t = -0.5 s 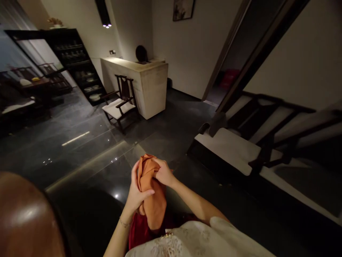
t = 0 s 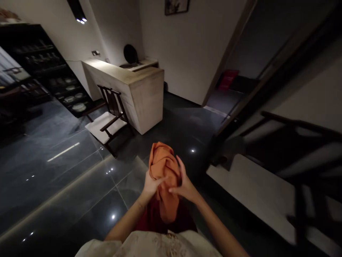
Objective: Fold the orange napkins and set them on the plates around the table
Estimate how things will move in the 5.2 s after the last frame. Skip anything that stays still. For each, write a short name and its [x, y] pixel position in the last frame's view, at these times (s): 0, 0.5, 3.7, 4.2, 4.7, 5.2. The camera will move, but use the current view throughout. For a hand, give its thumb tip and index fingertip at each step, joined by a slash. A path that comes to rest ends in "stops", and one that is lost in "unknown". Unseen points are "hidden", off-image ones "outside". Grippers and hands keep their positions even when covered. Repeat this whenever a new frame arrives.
orange cloth napkin: [167, 187] [166, 99] [137, 64] hidden hidden hidden
orange cloth napkin: [162, 163] [165, 86] [141, 64] hidden hidden hidden
red wooden drawer: hidden hidden [151, 79] [155, 74] stops
bunch of white chopstick rests: hidden hidden hidden [153, 60] [153, 60] [153, 79]
left hand: [167, 175]/[159, 162] [165, 87]/[159, 83] [154, 80]/[154, 79] [159, 74]/[159, 73] [161, 75]/[161, 74] [164, 75]/[164, 75]
right hand: [168, 190]/[176, 156] [164, 92]/[165, 91] unknown

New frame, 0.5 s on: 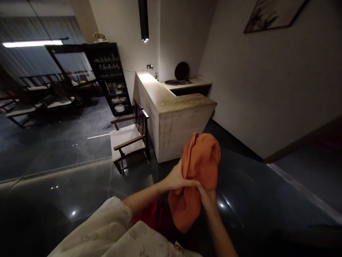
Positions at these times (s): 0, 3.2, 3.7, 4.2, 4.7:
orange cloth napkin: [197, 178] [180, 90] hidden hidden hidden
orange cloth napkin: [202, 156] [184, 90] hidden hidden hidden
red wooden drawer: hidden [192, 106] [201, 101] stops
bunch of white chopstick rests: hidden hidden [204, 86] [204, 86] [196, 106]
left hand: [199, 184]/[190, 156] [196, 107]/[196, 106] [206, 102]/[207, 101] [208, 104]/[209, 103] [213, 104]/[213, 104]

